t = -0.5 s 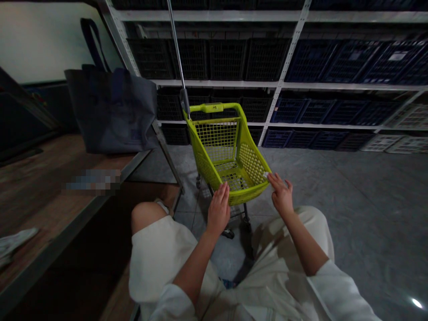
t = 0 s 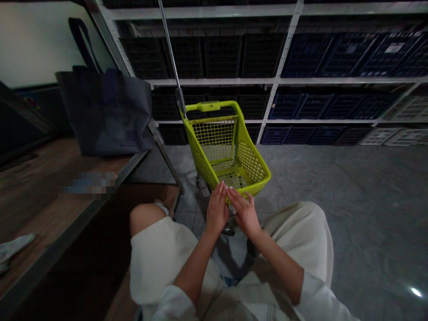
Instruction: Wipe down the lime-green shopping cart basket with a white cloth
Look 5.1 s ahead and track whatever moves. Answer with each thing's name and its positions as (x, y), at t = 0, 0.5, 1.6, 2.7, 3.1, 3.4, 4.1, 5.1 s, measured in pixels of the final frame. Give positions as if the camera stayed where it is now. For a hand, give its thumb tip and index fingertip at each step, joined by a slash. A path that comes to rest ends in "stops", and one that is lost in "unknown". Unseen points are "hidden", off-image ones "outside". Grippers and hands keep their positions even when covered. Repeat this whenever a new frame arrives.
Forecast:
lime-green shopping cart: (225, 156) (225, 157) (225, 156) (224, 158) (225, 158) (224, 156) (229, 154) (243, 157)
white wiping cloth: (228, 193) (260, 178) (238, 186) (228, 188) (268, 175) hidden hidden (230, 194)
left hand: (223, 202)/(226, 184) (224, 202)/(228, 184) (224, 203)/(228, 184) (220, 203)/(227, 185) (220, 202)/(228, 184) (213, 198)/(220, 181) (217, 201)/(219, 180) (224, 199)/(224, 187)
right hand: (241, 212)/(226, 191) (266, 198)/(260, 176) (246, 206)/(237, 185) (244, 206)/(229, 189) (281, 185)/(266, 176) (271, 186)/(259, 181) (227, 202)/(217, 193) (232, 202)/(221, 185)

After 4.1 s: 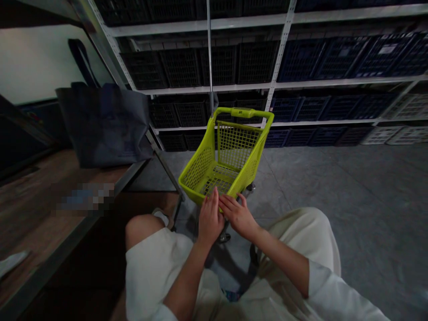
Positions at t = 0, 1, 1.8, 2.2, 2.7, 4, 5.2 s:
lime-green shopping cart: (226, 161) (240, 163) (240, 167) (242, 168) stops
white wiping cloth: hidden (228, 203) (217, 209) (250, 200) (260, 188) (243, 209) (233, 206)
left hand: (214, 210)/(215, 189) (222, 208)/(222, 195) (216, 225)/(218, 210) (230, 235)/(225, 214) (232, 235)/(228, 213) (237, 234)/(233, 212) (238, 234)/(235, 212)
right hand: (225, 211)/(215, 201) (230, 210)/(218, 193) (228, 218)/(217, 209) (257, 205)/(243, 189) (267, 197)/(252, 181) (256, 214)/(239, 197) (255, 223)/(234, 206)

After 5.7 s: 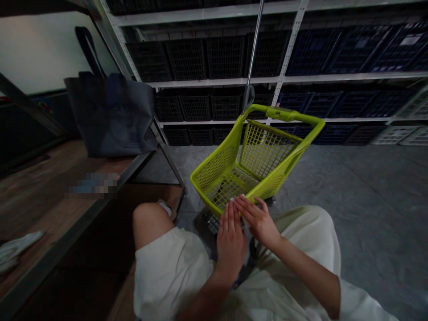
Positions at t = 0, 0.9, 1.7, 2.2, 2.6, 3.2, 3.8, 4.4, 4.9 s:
white wiping cloth: (236, 200) (270, 180) (264, 188) (238, 197) (254, 184) (245, 194) (242, 195) (252, 188) (246, 192)
right hand: (253, 217)/(233, 202) (279, 190)/(266, 173) (262, 194)/(263, 192) (247, 214)/(232, 203) (261, 197)/(249, 185) (253, 208)/(239, 194) (250, 209)/(235, 198) (262, 198)/(248, 187) (259, 200)/(245, 190)

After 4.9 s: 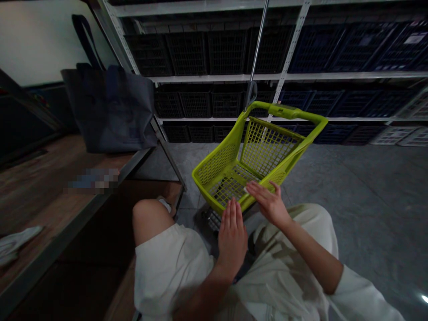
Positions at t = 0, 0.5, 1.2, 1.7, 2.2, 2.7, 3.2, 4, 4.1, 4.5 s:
white wiping cloth: (247, 189) (245, 190) (267, 172) (268, 171) (264, 174) (260, 179) (254, 185) (262, 177) (246, 191) (271, 171)
right hand: (260, 197)/(247, 187) (259, 198)/(245, 188) (272, 184)/(261, 172) (273, 185)/(261, 172) (272, 186)/(258, 174) (269, 188)/(256, 178) (267, 195)/(252, 184) (269, 192)/(258, 177) (258, 205)/(246, 189) (277, 185)/(267, 170)

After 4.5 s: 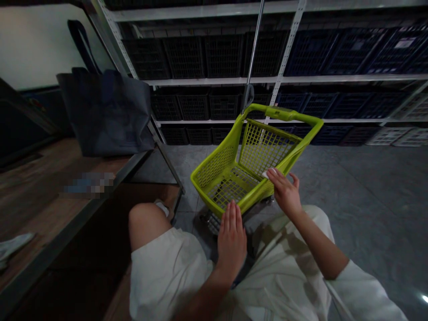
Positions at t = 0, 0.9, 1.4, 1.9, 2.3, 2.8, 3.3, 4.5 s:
white wiping cloth: (267, 173) (266, 174) (239, 197) (264, 175) (238, 197) (269, 170) (239, 196) (260, 178)
right hand: (274, 187)/(263, 172) (274, 189)/(263, 173) (248, 217)/(232, 201) (271, 192)/(259, 175) (248, 218)/(231, 200) (276, 183)/(265, 171) (250, 215)/(233, 202) (275, 192)/(258, 179)

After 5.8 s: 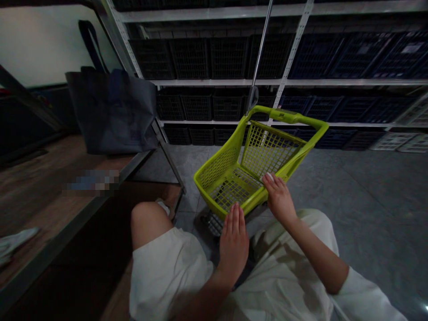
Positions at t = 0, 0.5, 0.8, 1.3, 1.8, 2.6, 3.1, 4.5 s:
white wiping cloth: (266, 177) (243, 198) (268, 174) (241, 199) (267, 175) (253, 188) (242, 197) (274, 170)
right hand: (271, 194)/(259, 178) (252, 215)/(237, 203) (276, 185)/(264, 175) (248, 218)/(234, 203) (274, 185)/(263, 175) (263, 199)/(252, 189) (248, 215)/(235, 202) (281, 185)/(267, 172)

